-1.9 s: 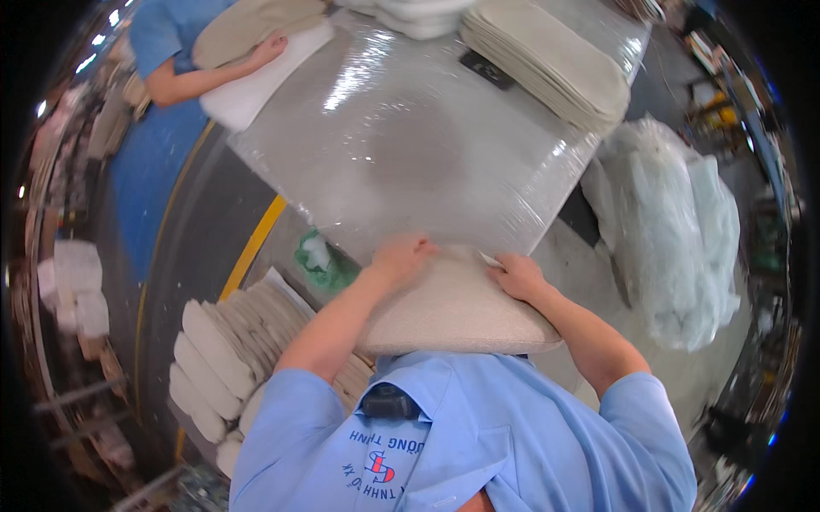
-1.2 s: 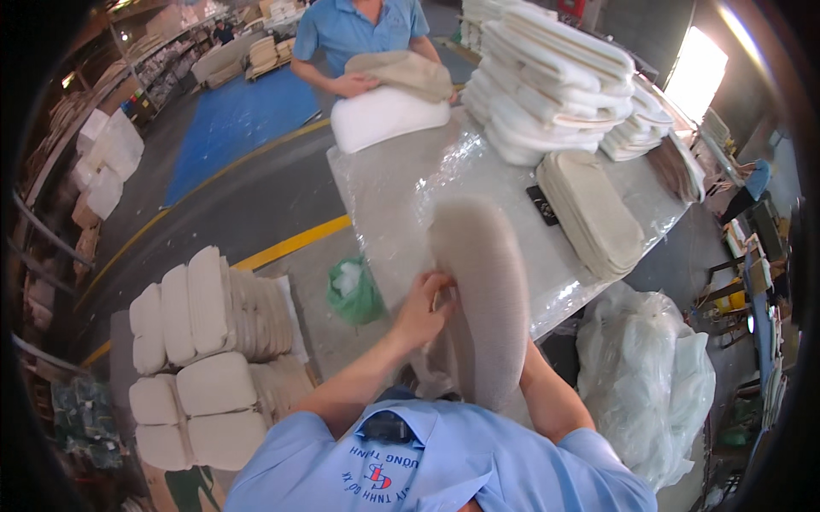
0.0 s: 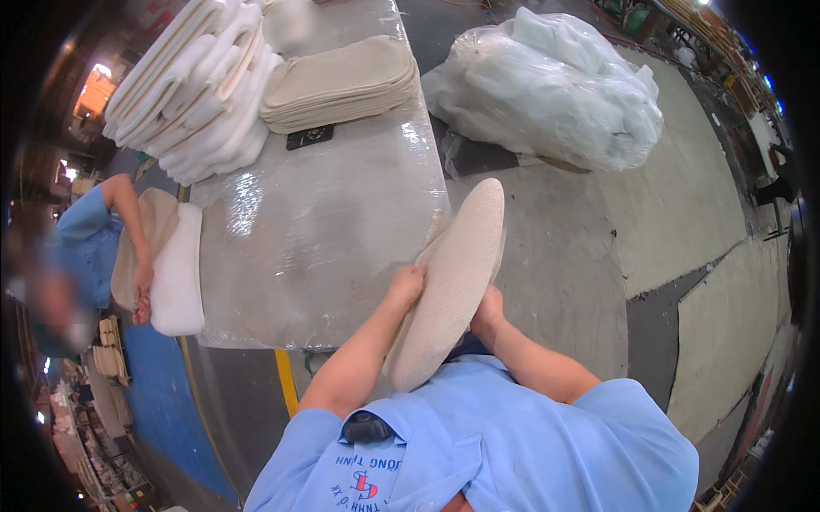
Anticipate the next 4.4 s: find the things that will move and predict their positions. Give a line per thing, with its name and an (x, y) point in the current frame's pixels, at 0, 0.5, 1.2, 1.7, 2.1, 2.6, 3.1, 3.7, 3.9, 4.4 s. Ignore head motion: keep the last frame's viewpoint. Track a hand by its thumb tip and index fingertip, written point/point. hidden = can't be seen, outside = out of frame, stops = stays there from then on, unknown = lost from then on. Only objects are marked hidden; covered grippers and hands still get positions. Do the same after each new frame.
beige upholstered cushion: (451, 284) (458, 291) (464, 278) (474, 290) (456, 292) (454, 304) (458, 306) (445, 299) (445, 298) (451, 281)
left hand: (425, 263)/(423, 274) (415, 265)/(409, 273) (443, 216)/(432, 227) (449, 232)/(443, 244) (429, 268)/(419, 269) (403, 289)/(397, 297) (397, 286)/(390, 295) (543, 482)/(550, 449) (482, 465)/(481, 461) outside/(487, 454)
right hand: (475, 273)/(464, 272) (480, 264)/(470, 272) (491, 233)/(474, 231) (457, 237)/(449, 241) (491, 223)/(484, 224) (422, 273)/(421, 264) (413, 270)/(417, 260) (504, 209)/(498, 203) (489, 195)/(488, 196) (490, 178)/(486, 180)

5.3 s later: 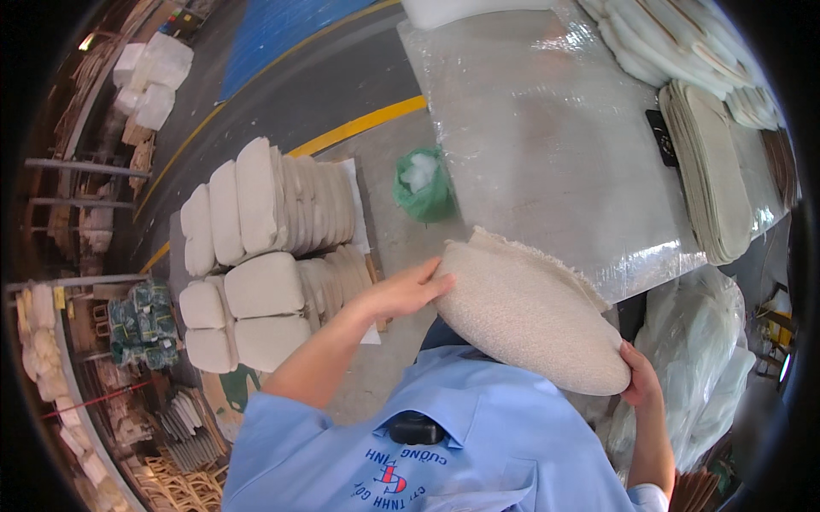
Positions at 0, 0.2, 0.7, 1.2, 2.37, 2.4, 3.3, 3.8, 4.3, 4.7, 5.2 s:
beige upholstered cushion: (532, 314) (533, 316) (523, 332) (526, 314) (525, 307) (527, 305) (534, 280) (517, 280) (496, 280) (488, 294) (477, 312)
left hand: (452, 275)/(449, 267) (463, 268)/(457, 277) (451, 258)/(435, 270) (470, 227)/(465, 243) (468, 222)/(458, 233) (473, 226)/(461, 236) (499, 258)/(524, 258) unknown
right hand: (624, 344)/(610, 337) (612, 344)/(603, 340) (596, 328)/(588, 346) (604, 316)/(587, 329) (600, 325)/(585, 332) (600, 328)/(585, 335) (584, 340)/(563, 335) (542, 294)/(539, 278) (574, 349)/(573, 320) (536, 358)/(538, 338) (515, 356)/(516, 341)

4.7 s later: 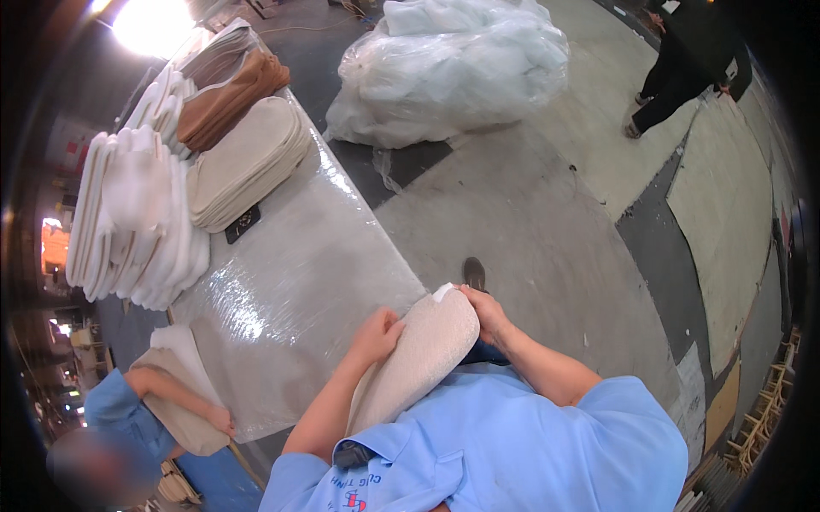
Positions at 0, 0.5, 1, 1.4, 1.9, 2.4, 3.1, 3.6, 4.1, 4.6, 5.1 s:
beige upholstered cushion: (420, 355) (440, 359) (442, 361) (430, 359) (430, 359) (432, 356) (419, 371) (414, 358) (417, 351) (422, 359) (409, 368)
left hand: (402, 322)/(398, 315) (437, 311)/(444, 307) (433, 316)/(443, 309) (427, 313)/(443, 301) (461, 297)/(469, 313) (428, 301)/(434, 293) (368, 389)/(361, 389) (375, 369)/(370, 370) (370, 348)/(373, 357) (364, 352)/(363, 360) (401, 389)/(390, 379)
right hand: (462, 283)/(445, 288) (473, 299)/(460, 303) (445, 304)/(440, 314) (431, 309)/(429, 319) (429, 309)/(422, 313) (476, 282)/(470, 286) (434, 312)/(446, 304) (426, 310)/(430, 292) (402, 306)/(408, 295) (403, 303)/(411, 294) (389, 352)/(395, 334)

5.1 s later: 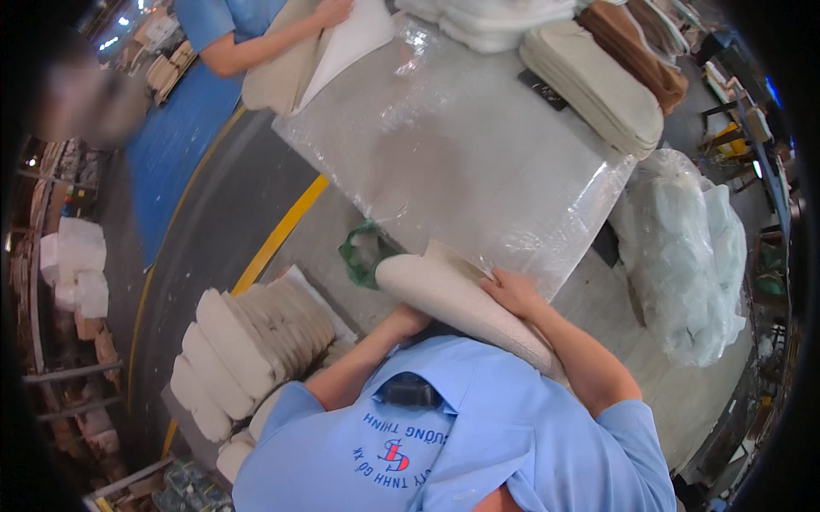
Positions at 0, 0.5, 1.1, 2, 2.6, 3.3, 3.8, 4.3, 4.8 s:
beige upholstered cushion: (464, 305) (607, 244) (529, 293) (506, 304) (515, 299) (510, 296) (506, 295) (504, 296) (511, 275)
left hand: (441, 304)/(440, 286) (591, 202)/(581, 185) (535, 268)/(526, 257) (516, 250)/(505, 245) (500, 242)/(491, 239) (470, 243)/(452, 250) (475, 239)/(457, 245) (476, 240)/(456, 243) (407, 251)/(408, 244)
right hand: (479, 282)/(491, 279) (590, 240)/(574, 227) (526, 298)/(509, 285) (514, 265)/(511, 251) (514, 250)/(514, 246) (532, 250)/(533, 250) (536, 245)/(536, 244) (530, 247)/(534, 243) (583, 256)/(587, 243)

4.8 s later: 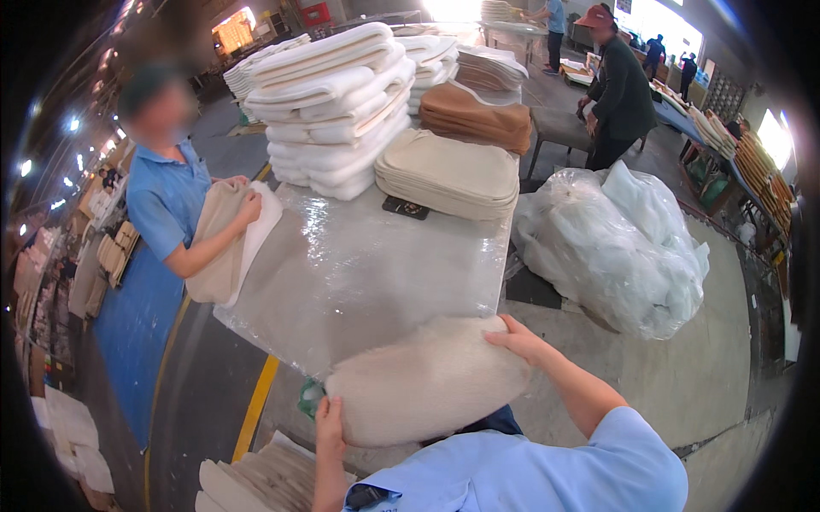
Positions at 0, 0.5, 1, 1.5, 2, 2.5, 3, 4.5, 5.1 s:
beige upholstered cushion: (427, 381) (411, 335) stops
stack of beige fabric covers: (447, 173) (447, 173) (453, 172) (448, 179) (428, 127) (338, 249) (408, 262) stops
stack of brown fabric covers: (475, 118) (475, 118) (475, 118) (475, 118) (475, 118) (475, 118) (471, 128) (453, 191) (453, 180)
left hand: (338, 394)/(340, 388) (396, 311)/(381, 308) (460, 188)/(437, 205) (449, 193)/(446, 206) (415, 137)/(388, 155) (366, 308)/(348, 328) (470, 160)/(456, 174) (453, 198)/(450, 207) (476, 223)/(459, 233)
right hand: (483, 335)/(492, 320) (527, 250)/(528, 256) (500, 156)/(508, 160) (485, 154)/(480, 171) (460, 76)/(432, 86) (410, 144)/(370, 166) (499, 110)/(503, 99) (481, 171)/(474, 179) (471, 151)/(461, 137)

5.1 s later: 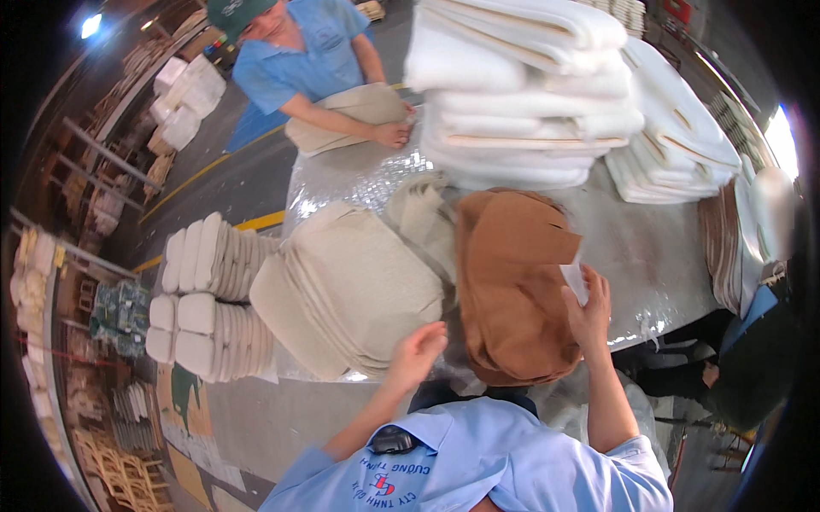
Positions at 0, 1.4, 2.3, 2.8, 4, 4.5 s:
stack of beige fabric covers: (363, 284) (337, 245) (485, 250) (537, 256) (498, 277) (498, 277)
stack of brown fabric covers: (516, 284) (401, 251) hidden hidden hidden hidden
single beige fabric cover: hidden hidden (346, 275) (346, 275) (463, 243) (520, 262)
single beige fabric cover: (427, 224) (427, 224) (427, 224) (427, 224) (427, 224) (410, 236)
left hand: (442, 338)/(436, 321) (306, 231)/(318, 213) (504, 283)/(504, 258) (346, 298)/(348, 291) (349, 107)/(382, 112) (312, 317)/(322, 311)
right hand: (564, 291)/(586, 265) (321, 286)/(334, 213) (521, 278)/(538, 273) (614, 280)/(626, 269) (498, 318)/(518, 294) (409, 314)/(408, 288)

